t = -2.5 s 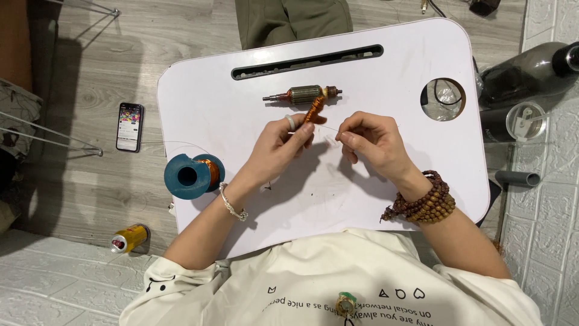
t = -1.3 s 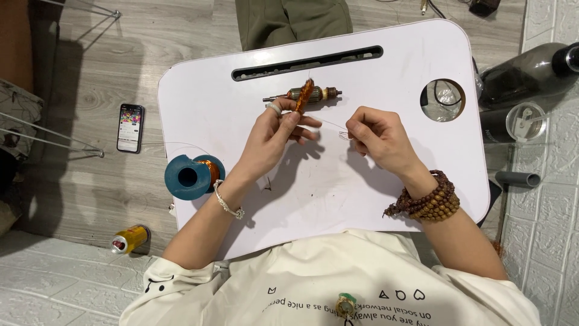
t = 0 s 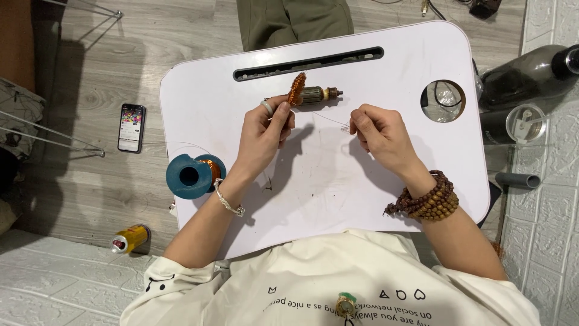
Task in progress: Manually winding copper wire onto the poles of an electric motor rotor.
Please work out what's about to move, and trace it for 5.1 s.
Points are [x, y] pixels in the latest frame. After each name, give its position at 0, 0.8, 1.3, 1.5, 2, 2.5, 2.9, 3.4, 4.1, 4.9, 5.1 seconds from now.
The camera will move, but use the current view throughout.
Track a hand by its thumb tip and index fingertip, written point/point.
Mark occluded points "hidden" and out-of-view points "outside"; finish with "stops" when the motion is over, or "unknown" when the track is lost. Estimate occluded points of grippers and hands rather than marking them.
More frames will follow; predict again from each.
stick wrapped in copper wire: [293, 100] [292, 98] [293, 101] [294, 102] [293, 102] [295, 115] [293, 104] [297, 106] [292, 101] [285, 96] [285, 97]
left hand: [284, 104]/[299, 101] [286, 102]/[302, 118] [290, 105]/[297, 104] [284, 105]/[299, 108] [289, 107]/[293, 101] [286, 110]/[294, 109] [292, 109]/[293, 104] [293, 113]/[306, 119] [284, 106]/[295, 94] [279, 103]/[291, 92] [283, 105]/[292, 91]
right hand: [356, 111]/[353, 136] [356, 110]/[354, 136] [354, 109]/[353, 136] [354, 109]/[355, 136] [354, 107]/[357, 136] [357, 103]/[365, 134] [357, 103]/[363, 135] [356, 103]/[363, 133] [356, 103]/[365, 135] [359, 102]/[363, 133] [363, 100]/[361, 132]

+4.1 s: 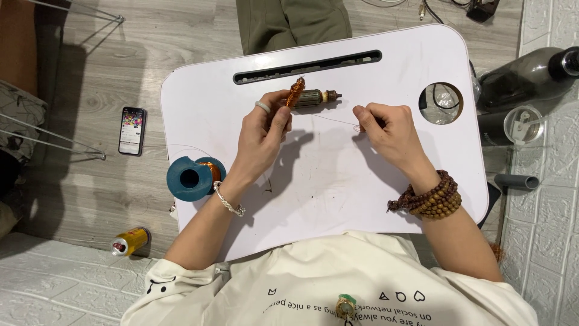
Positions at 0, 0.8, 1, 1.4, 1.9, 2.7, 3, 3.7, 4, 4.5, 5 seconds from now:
stick wrapped in copper wire: [291, 101] [285, 96] [284, 97] [278, 92] [284, 95] [291, 98] [292, 100] [301, 108] [298, 99] [304, 107] [297, 103]
left hand: [284, 106]/[295, 95] [278, 103]/[290, 92] [283, 105]/[291, 92] [275, 98]/[277, 76] [283, 104]/[290, 94] [280, 103]/[295, 100] [282, 108]/[292, 95] [290, 113]/[298, 115] [293, 114]/[294, 106] [292, 115]/[297, 115] [294, 116]/[292, 109]
right hand: [355, 103]/[364, 135] [359, 102]/[363, 133] [362, 100]/[360, 132] [360, 102]/[359, 133] [359, 103]/[358, 132] [358, 104]/[356, 132] stops

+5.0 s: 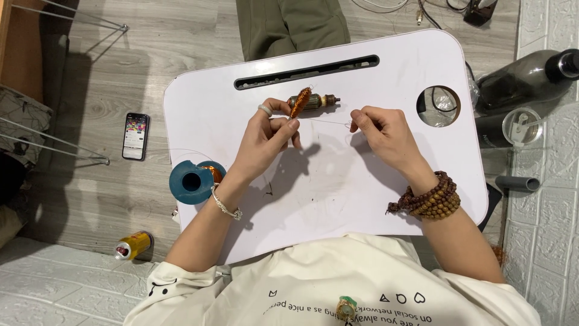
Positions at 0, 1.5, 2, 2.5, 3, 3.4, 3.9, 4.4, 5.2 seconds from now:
stick wrapped in copper wire: [297, 109] [288, 102] [283, 99] [283, 99] [280, 95] [280, 94] [283, 100] [285, 101] [274, 97]
left hand: [294, 122]/[292, 114] [292, 117]/[294, 111] [280, 109]/[278, 106] [285, 109]/[284, 101] [274, 104]/[281, 106] [275, 104]/[284, 103] [279, 109]/[285, 110] [285, 109]/[283, 113] [278, 103]/[281, 108]

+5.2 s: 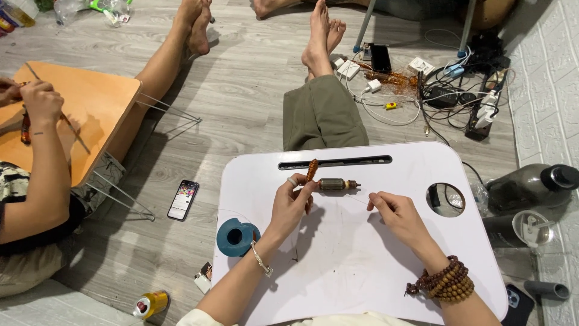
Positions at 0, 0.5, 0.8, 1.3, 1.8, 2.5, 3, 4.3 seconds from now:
stick wrapped in copper wire: [310, 178] [303, 173] [306, 173] [313, 182] [310, 179] [313, 180] [317, 182] [324, 185]
left hand: [312, 182]/[314, 187] [303, 177]/[301, 174] [309, 180]/[301, 177] [305, 178]/[312, 189] [312, 185]/[309, 173] [311, 183]/[321, 183] [317, 190]/[316, 184] [316, 190]/[325, 189]

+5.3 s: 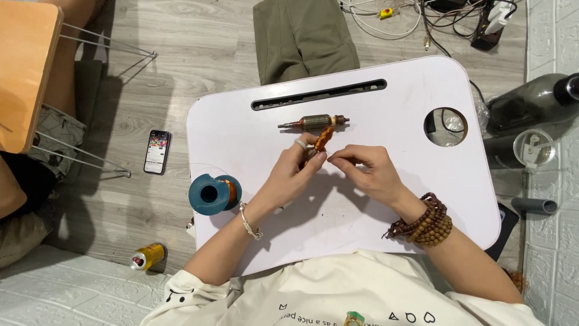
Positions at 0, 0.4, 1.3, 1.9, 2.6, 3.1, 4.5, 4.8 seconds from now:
stick wrapped in copper wire: [321, 143] [319, 137] [316, 135] [318, 136] [325, 145] [337, 188] [340, 183] [330, 150]
left hand: [323, 155]/[325, 151] [315, 150]/[313, 141] [311, 146]/[317, 136] [309, 145]/[321, 140] [315, 156]/[329, 156] [326, 186]/[328, 197] [332, 185]/[330, 189] [324, 157]/[327, 159]
right hand: [335, 159]/[329, 160] [347, 151]/[343, 157] [347, 151]/[342, 157] [346, 150]/[343, 156] [345, 149]/[342, 151] [341, 161]/[340, 161] [341, 161]/[342, 161] [340, 166]/[341, 164]

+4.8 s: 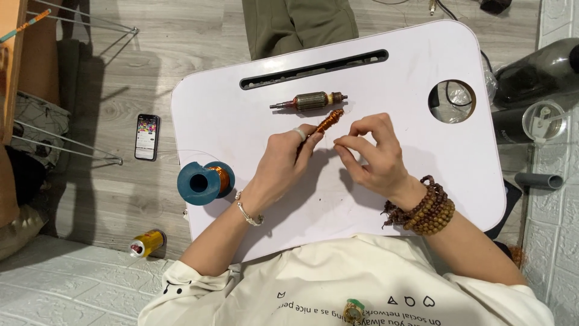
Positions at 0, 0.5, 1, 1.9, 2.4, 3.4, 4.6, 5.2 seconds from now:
stick wrapped in copper wire: [324, 126] [342, 166] [326, 149] [327, 133] [329, 136] [335, 142] [329, 143] [162, 164]
left hand: [318, 134]/[321, 136] [334, 168]/[332, 175] [322, 152]/[322, 150] [324, 142]/[328, 141] [324, 143]/[328, 152] [325, 146]/[318, 173] [328, 150]/[318, 163] [173, 188]/[184, 167]
right hand: [336, 143]/[337, 141] [339, 152]/[334, 153] [333, 151]/[331, 148] [335, 144]/[329, 145] [336, 143]/[340, 144] [353, 136]/[346, 125] [346, 139]/[340, 131] [356, 138]/[349, 116]

